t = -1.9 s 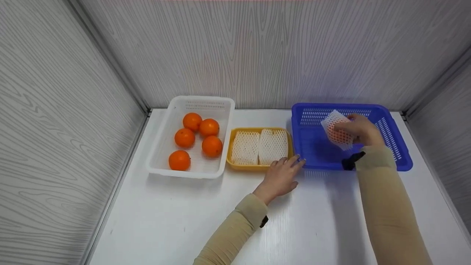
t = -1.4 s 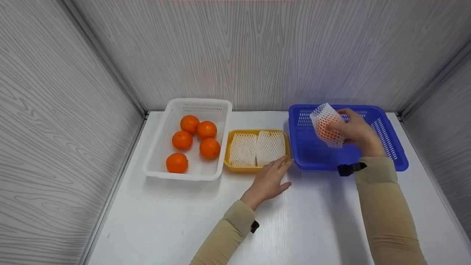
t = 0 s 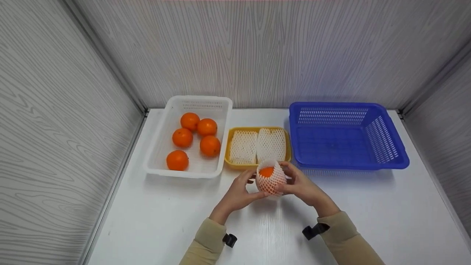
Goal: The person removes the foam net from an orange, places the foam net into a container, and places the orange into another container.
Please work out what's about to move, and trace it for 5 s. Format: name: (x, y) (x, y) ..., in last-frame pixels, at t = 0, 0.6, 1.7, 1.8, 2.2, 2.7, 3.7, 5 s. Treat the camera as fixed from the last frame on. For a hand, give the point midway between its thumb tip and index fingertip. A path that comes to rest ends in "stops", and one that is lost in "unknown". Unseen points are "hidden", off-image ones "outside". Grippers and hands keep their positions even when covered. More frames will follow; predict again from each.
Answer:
orange: (270, 180) (265, 191) (264, 199) stops
white foam net: (270, 179) (265, 191) (264, 198) (264, 198) (264, 200) (264, 199) (264, 196) (263, 189)
left hand: (263, 176) (262, 184) (260, 184) (260, 185) (261, 185) (260, 188) (260, 187) (255, 184)
right hand: (271, 171) (264, 183) (265, 187) (265, 187) (265, 191) (265, 184) (267, 182) (266, 187)

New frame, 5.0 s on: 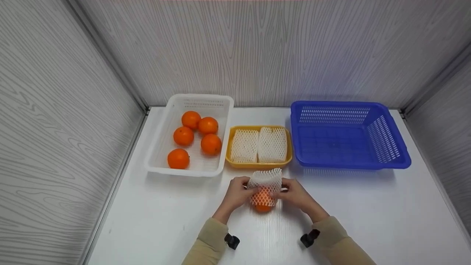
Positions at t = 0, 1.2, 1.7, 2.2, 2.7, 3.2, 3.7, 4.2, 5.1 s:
orange: (263, 201) (261, 205) (260, 205) (260, 205) (260, 205) (261, 205) (261, 205) (259, 204) (238, 171)
white foam net: (264, 188) (261, 170) (253, 148) (246, 143) stops
left hand: (256, 183) (261, 193) (258, 197) (258, 198) (257, 198) (257, 197) (258, 197) (258, 196) (237, 165)
right hand: (267, 186) (262, 167) (255, 148) (251, 139) (250, 136) (244, 148) (244, 146) (246, 142) (246, 147)

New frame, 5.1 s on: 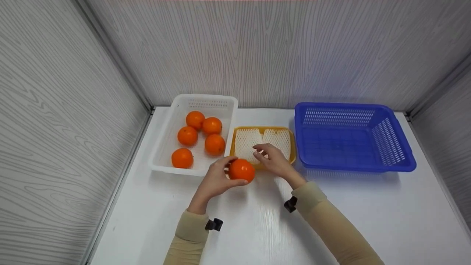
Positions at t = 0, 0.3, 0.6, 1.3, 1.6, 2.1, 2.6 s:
orange: (241, 172) (228, 161) (214, 151) (197, 137) (194, 139) (195, 144) (195, 146)
left hand: (240, 165) (225, 154) (213, 144) (195, 130) (193, 131) (195, 137) (196, 141)
right hand: (250, 147) (243, 152) (236, 156) (222, 162) stops

